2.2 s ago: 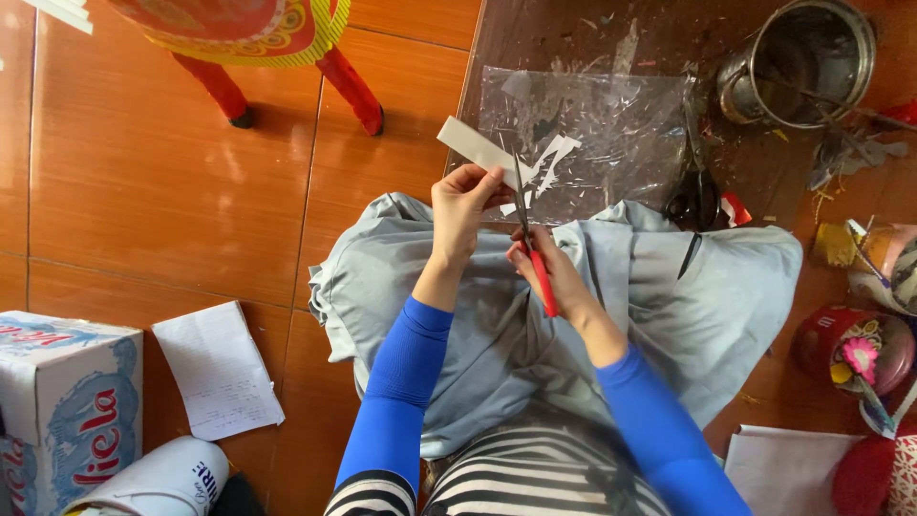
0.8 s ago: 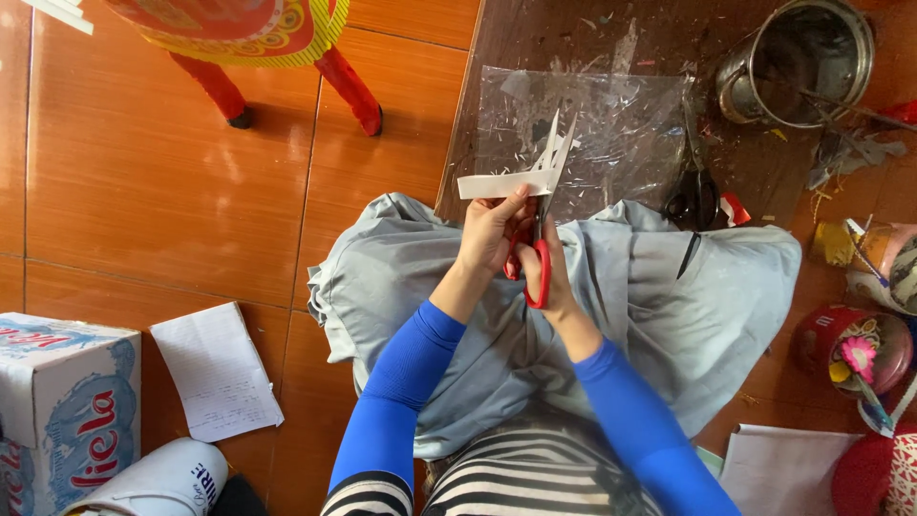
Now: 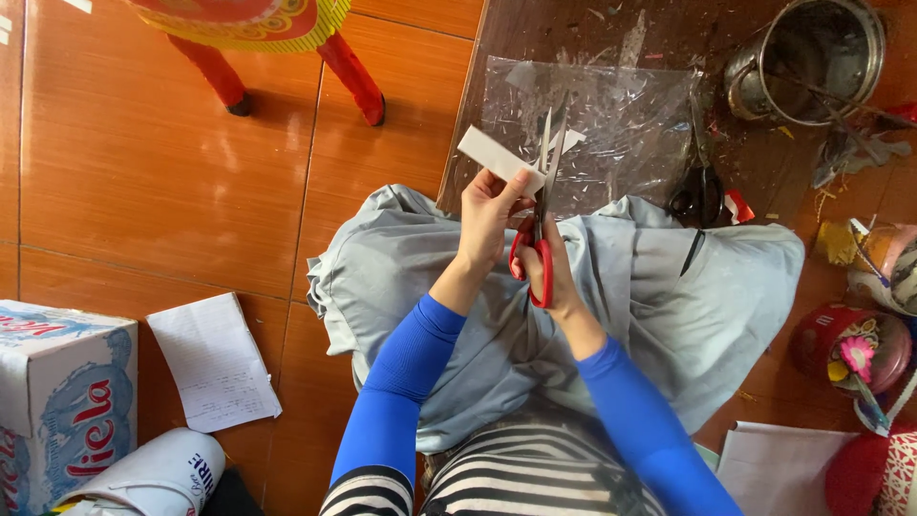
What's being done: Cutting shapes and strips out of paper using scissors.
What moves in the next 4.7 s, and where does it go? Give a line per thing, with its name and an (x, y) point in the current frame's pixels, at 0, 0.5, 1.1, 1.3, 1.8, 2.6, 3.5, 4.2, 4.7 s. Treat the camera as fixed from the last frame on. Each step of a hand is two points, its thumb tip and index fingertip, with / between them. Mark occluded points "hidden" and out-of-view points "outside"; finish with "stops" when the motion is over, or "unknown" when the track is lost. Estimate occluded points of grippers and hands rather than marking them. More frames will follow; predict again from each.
red-handled scissors: (540, 215) (536, 219) (542, 232) (546, 235) (550, 237) (536, 239) (533, 234) (540, 227) (544, 232)
white paper strip: (500, 159) (505, 147) (518, 152) (523, 156) (522, 160) (520, 185) (518, 196) (518, 208) (535, 208)
left hand: (519, 174)/(519, 178) (524, 175)/(517, 163) (524, 182)/(511, 155) (527, 188)/(514, 158) (526, 183)/(520, 172) (510, 161)/(510, 167) (514, 167)/(513, 176) (525, 182)/(521, 187) (531, 179)/(530, 184)
right hand: (520, 248)/(519, 212) (518, 249)/(518, 227) (528, 258)/(530, 247) (536, 258)/(538, 247) (541, 259)/(545, 251) (517, 258)/(520, 245) (518, 261)/(519, 251) (531, 257)/(528, 239) (525, 247)/(524, 225)

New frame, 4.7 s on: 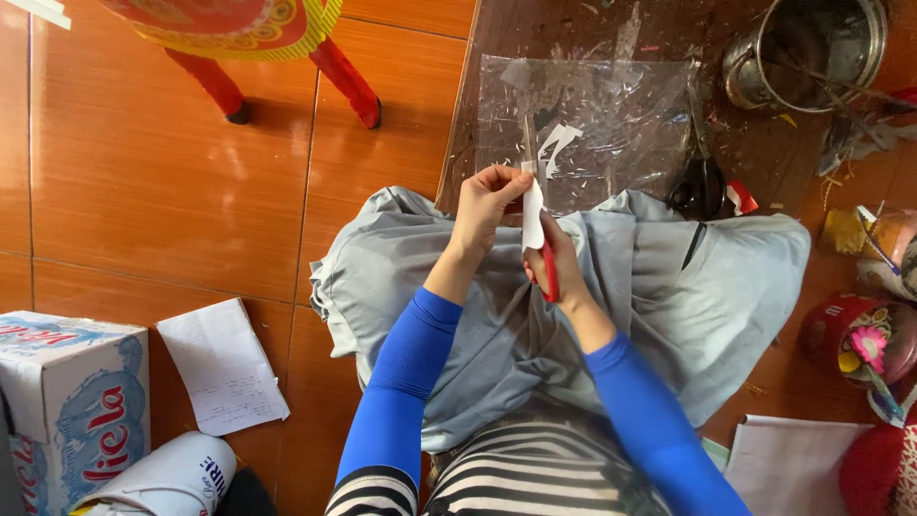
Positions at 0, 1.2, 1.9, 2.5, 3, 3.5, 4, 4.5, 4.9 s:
red-handled scissors: (543, 229) (574, 212) (535, 217) (536, 215) stops
white paper strip: (532, 205) (526, 184) (521, 177) (517, 172) (524, 179) stops
left hand: (526, 176)/(526, 181) (526, 178)/(521, 180) (521, 166)/(523, 163) (518, 166)/(519, 155) (525, 176)/(521, 164) (529, 171)/(528, 159) stops
right hand: (524, 245)/(523, 223) (577, 232)/(577, 223) (520, 243)/(521, 232) (519, 242)/(521, 230) (523, 242)/(526, 227) (528, 235)/(530, 221) (525, 234)/(528, 221) (520, 234)/(519, 216) (525, 237)/(529, 224)

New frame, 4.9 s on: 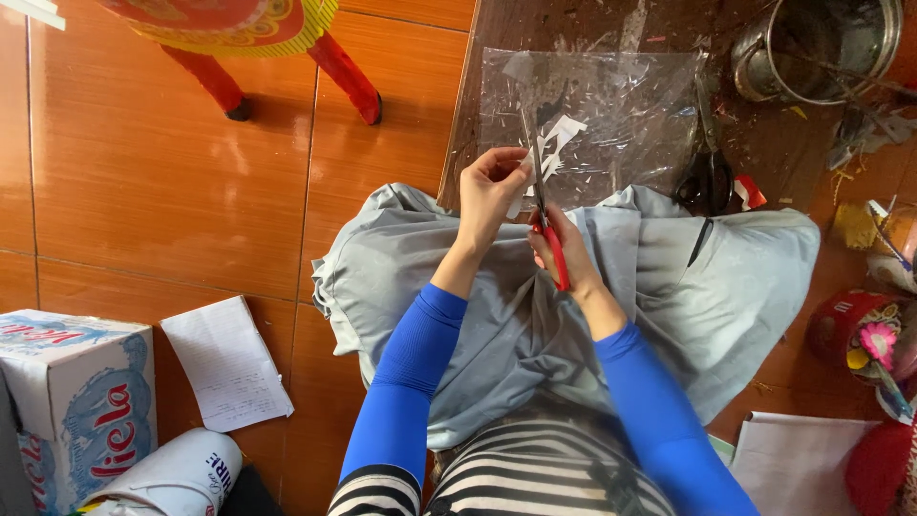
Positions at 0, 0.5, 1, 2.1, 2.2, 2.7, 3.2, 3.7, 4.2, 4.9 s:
white paper strip: (526, 172) (532, 162) (530, 165) (534, 169) (534, 169) (538, 171) (529, 143) stops
left hand: (526, 165)/(526, 154) (531, 169)/(532, 150) (530, 169)/(528, 149) (526, 173)/(529, 154) (527, 174)/(528, 155) (529, 181)/(523, 183) (518, 162)/(522, 165) (519, 163)/(523, 165) (525, 169)/(521, 153) (521, 170)/(523, 156)

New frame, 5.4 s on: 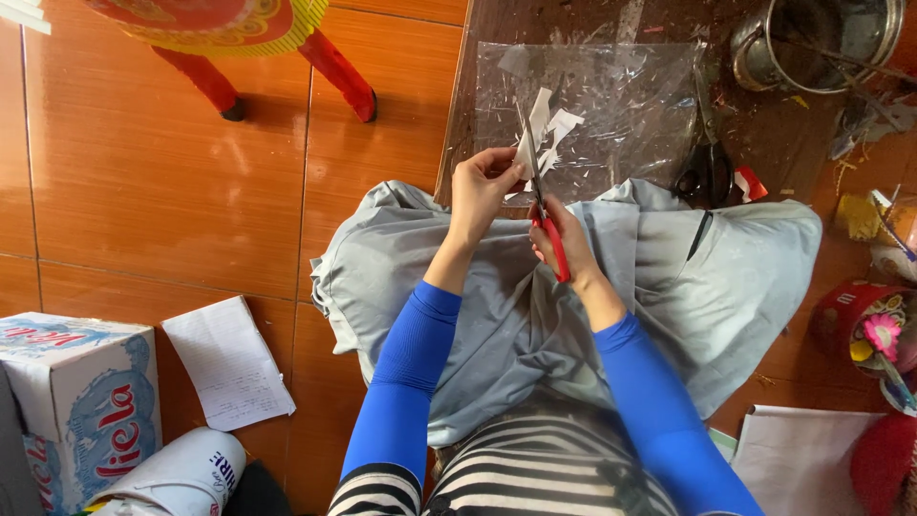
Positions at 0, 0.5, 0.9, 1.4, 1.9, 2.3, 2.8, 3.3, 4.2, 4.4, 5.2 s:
left hand: (520, 165)/(520, 151) (521, 158)/(519, 147) (519, 159)/(519, 150) (512, 153)/(514, 159) (517, 160)/(518, 163) stops

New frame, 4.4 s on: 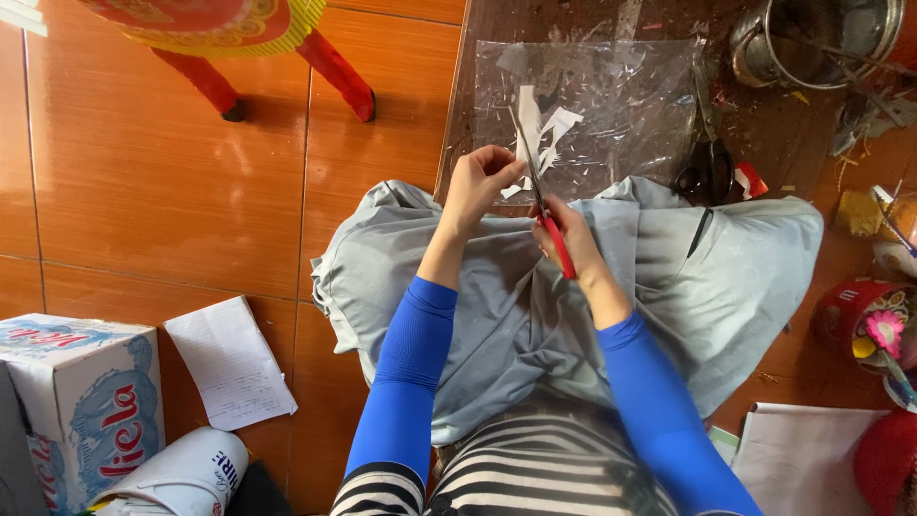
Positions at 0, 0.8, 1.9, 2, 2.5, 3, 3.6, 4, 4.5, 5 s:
red-handled scissors: (540, 201) (534, 200) (539, 201) (542, 199) (582, 121) (571, 159) (569, 140) (570, 141) (576, 145) (516, 189)
white paper strip: (527, 126) (517, 128) (531, 128) (526, 124) (536, 134) (518, 154) (516, 151) (516, 152) (489, 140) (491, 139)
left hand: (521, 162)/(521, 168) (523, 161)/(523, 167) (522, 165)/(524, 169) (524, 162)/(523, 168) (526, 165)/(525, 164) (515, 152)/(513, 152) (502, 148)/(506, 155) (507, 152)/(510, 158) (487, 143)/(489, 147) (487, 144)/(488, 145)
right hand: (533, 226)/(533, 216) (522, 226)/(525, 213) (529, 228)/(529, 216) (527, 223)/(530, 210) (546, 147)/(565, 125) (547, 156)/(558, 135) (538, 170)/(550, 147) (536, 169)/(554, 144) (552, 166)/(560, 141) (502, 214)/(505, 192)

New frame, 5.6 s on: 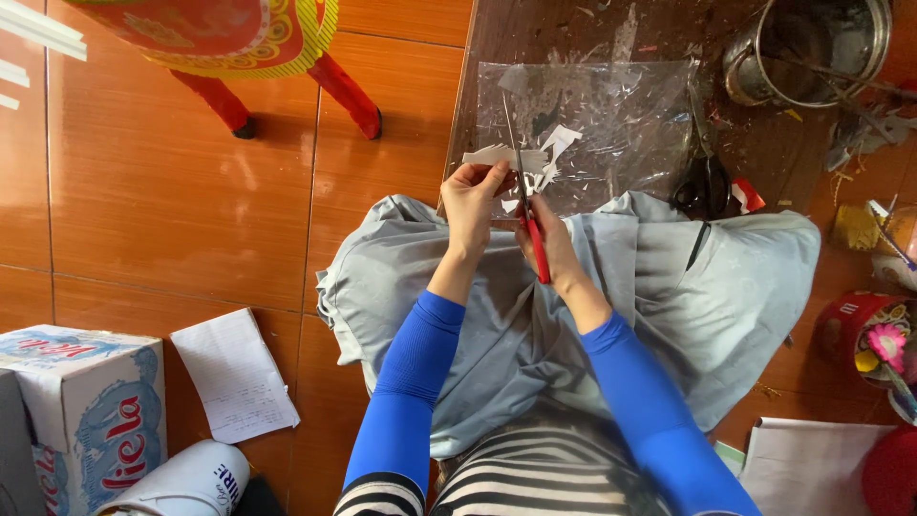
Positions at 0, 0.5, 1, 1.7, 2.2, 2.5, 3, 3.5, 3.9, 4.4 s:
red-handled scissors: (526, 201) (529, 201) (536, 209) (532, 210) (528, 198) (529, 205) (539, 211) (621, 185) (618, 182) (676, 173)
white paper strip: (504, 158) (508, 155) (514, 164) (530, 163) (538, 170) (534, 168) (529, 180) (504, 141) (515, 174) (554, 219)
left hand: (501, 162)/(503, 165) (507, 164)/(510, 169) (508, 168)/(507, 176) (499, 163)/(501, 162) (506, 168)/(509, 170) (502, 164)/(505, 166) (505, 165)/(508, 171) (477, 158)/(478, 156) (487, 174)/(490, 173) (530, 211)/(531, 207)
right hand: (519, 227)/(521, 211) (515, 226)/(518, 215) (528, 236)/(529, 219) (524, 231)/(522, 207) (523, 222)/(524, 209) (517, 229)/(517, 212) (531, 233)/(530, 219) (598, 180)/(622, 161) (618, 181)/(645, 154) (585, 239)/(587, 229)

